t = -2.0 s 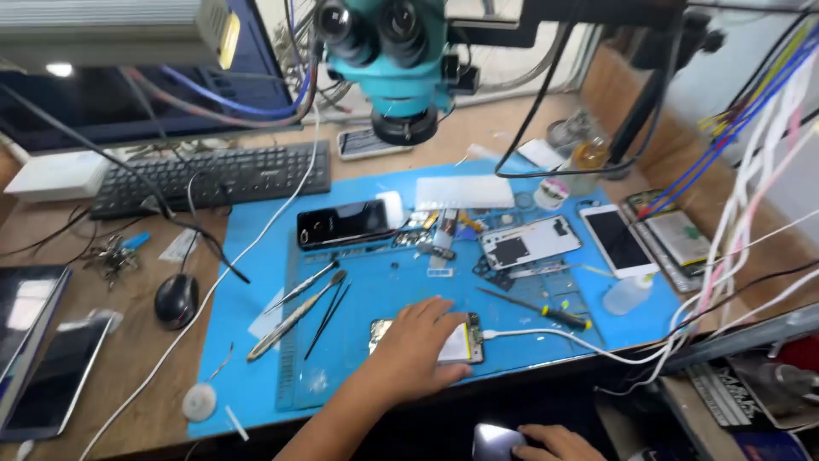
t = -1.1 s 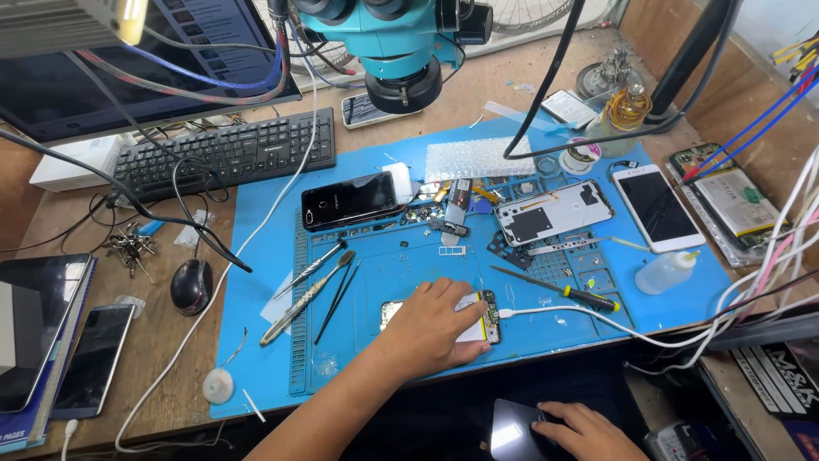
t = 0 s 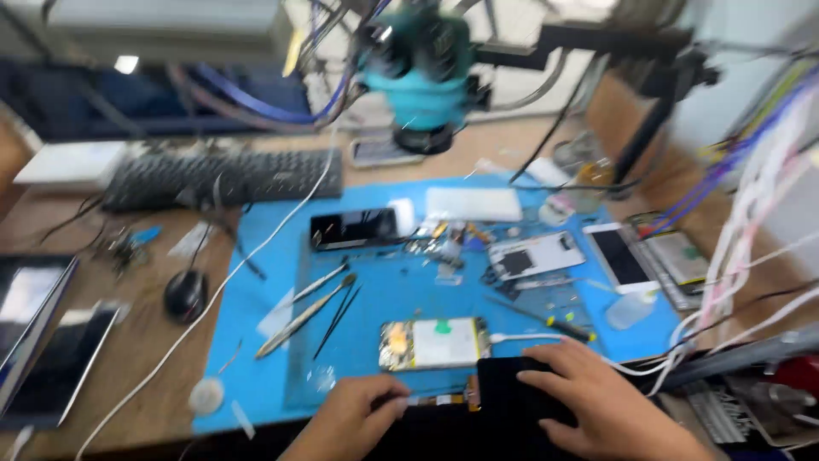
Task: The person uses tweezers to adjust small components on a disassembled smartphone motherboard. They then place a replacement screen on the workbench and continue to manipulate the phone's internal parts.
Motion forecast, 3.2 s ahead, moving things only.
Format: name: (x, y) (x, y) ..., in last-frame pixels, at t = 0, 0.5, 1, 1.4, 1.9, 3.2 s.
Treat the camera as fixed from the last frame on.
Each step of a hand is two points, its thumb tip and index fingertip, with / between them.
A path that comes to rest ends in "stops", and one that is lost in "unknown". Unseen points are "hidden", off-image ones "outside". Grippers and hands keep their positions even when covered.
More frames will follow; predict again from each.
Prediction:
black replacement phone screen: (525, 391) (496, 339) (504, 315) stops
black tweezers: (335, 320) (335, 320) (335, 320) (335, 320) hidden (388, 419)
disassembled smartphone with exposed battery: (434, 343) (434, 343) (422, 345) (407, 345) (409, 341) (422, 342)
left hand: (405, 405)/(415, 404) (380, 362)/(389, 360) (378, 366)/(385, 361) (376, 370)/(371, 375) (335, 356)/(336, 369) (397, 375)/(398, 363)
right hand: (543, 425)/(518, 379) (518, 367)/(491, 328) (422, 336)/(421, 327) (413, 365)/(406, 343) (451, 382)/(442, 362) (429, 373)/(423, 357)

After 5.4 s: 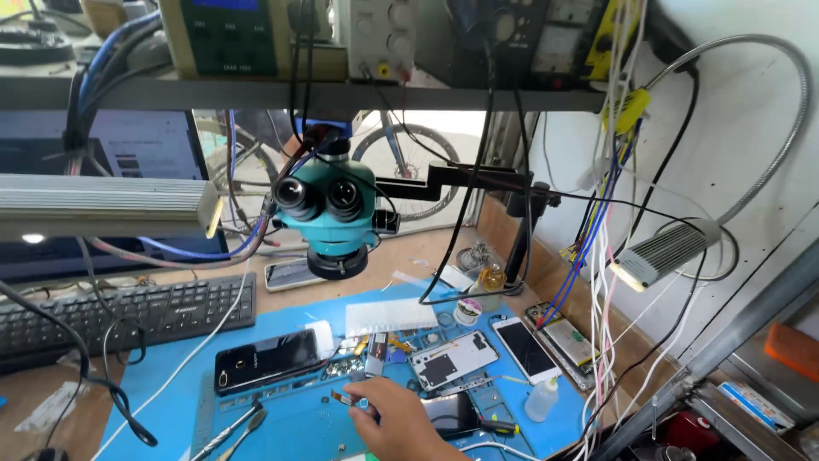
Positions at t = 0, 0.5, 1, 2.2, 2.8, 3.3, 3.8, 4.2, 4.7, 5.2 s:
black replacement phone screen: (445, 414) (445, 414) (445, 414) (406, 431) (418, 424) stops
right hand: (354, 408)/(346, 384) (366, 401)/(351, 394) outside (384, 431)/(377, 426) outside outside outside outside outside outside

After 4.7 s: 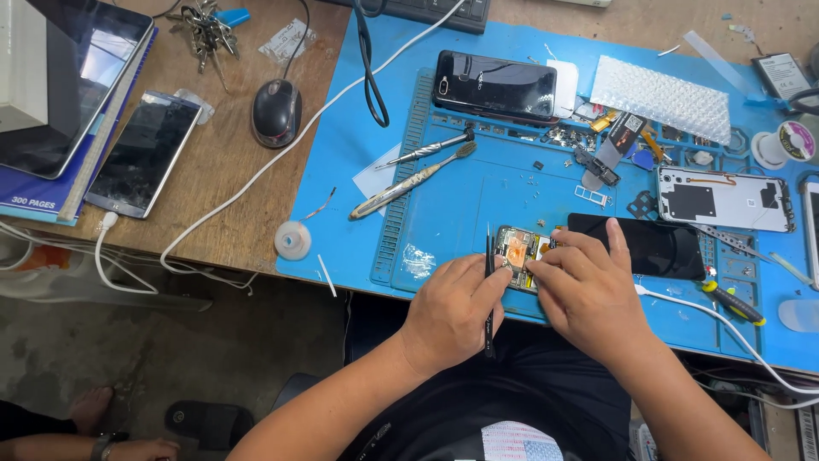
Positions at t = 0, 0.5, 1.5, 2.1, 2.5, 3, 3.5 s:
black tweezers: (489, 295) (488, 293) (486, 294) (490, 294) (504, 294) (514, 294) (510, 267)
left hand: (495, 291)/(509, 273) (494, 290)/(508, 274) (490, 290)/(502, 274) (493, 290)/(505, 272) (517, 295)/(519, 276) (544, 302)/(533, 274) (519, 265)/(531, 248)
right hand: (539, 277)/(529, 270) (535, 279)/(526, 272) (540, 283)/(529, 277) (535, 284)/(528, 275) (593, 308)/(598, 286) (597, 393)/(597, 387) (572, 405)/(570, 398)

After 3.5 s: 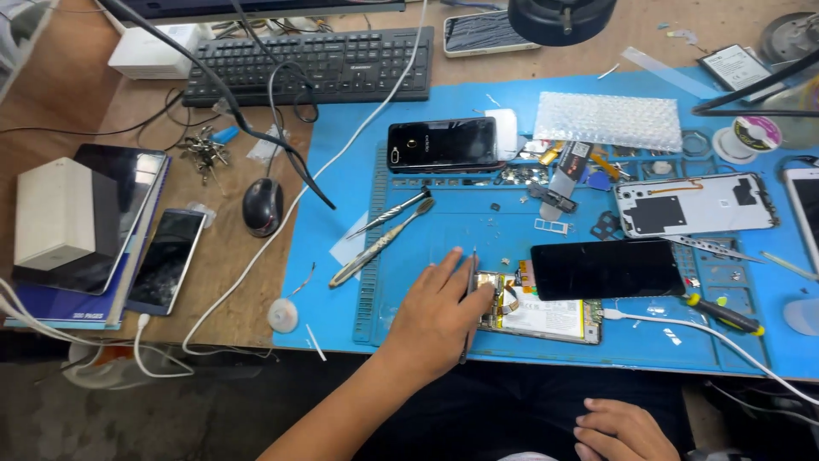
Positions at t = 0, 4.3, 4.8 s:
black tweezers: (470, 311) (395, 289) (382, 299)
left hand: (478, 307)/(486, 289) (389, 300)/(401, 251) (373, 289)/(389, 257)

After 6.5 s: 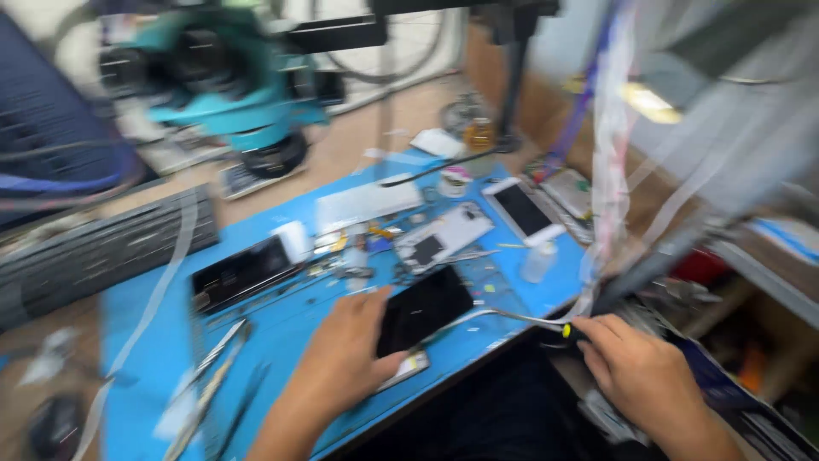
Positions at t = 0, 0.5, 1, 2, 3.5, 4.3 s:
black replacement phone screen: (422, 311) (418, 309) (428, 308) (361, 287) (465, 300) (468, 300)
black and yellow screwdriver: (563, 330) outside hidden hidden hidden hidden
bubble wrap sleeve: (367, 204) (367, 204) (367, 204) (364, 193) (471, 323) (444, 322)
left hand: (402, 357)/(387, 290) (403, 356)/(388, 288) (401, 359)/(385, 292) (351, 353)/(297, 290) (450, 336)/(435, 271) (367, 412)/(338, 325)
right hand: (585, 348)/(575, 323) (803, 387)/(809, 378) (641, 347)/(632, 338) (395, 200)/(383, 186) (492, 322)/(493, 319) (475, 350)/(471, 316)

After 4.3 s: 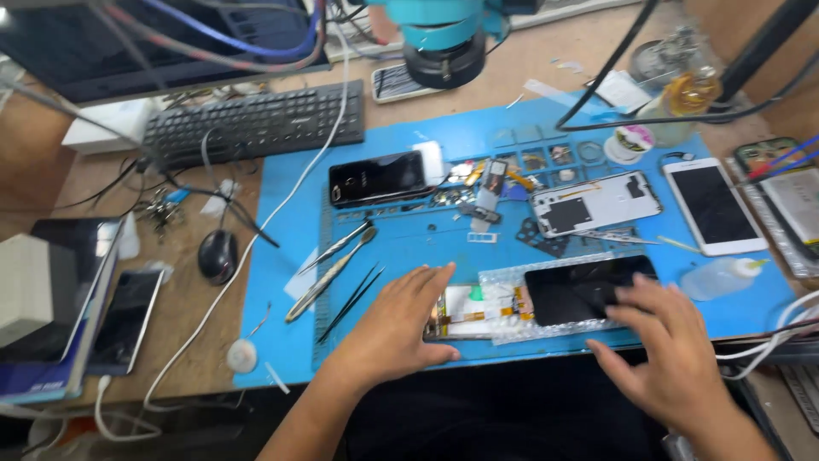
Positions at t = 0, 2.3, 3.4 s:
left hand: (459, 359)/(457, 266) (405, 403)/(389, 416) unknown
right hand: (593, 348)/(605, 312) (557, 439)/(564, 405) (547, 422)/(557, 400)

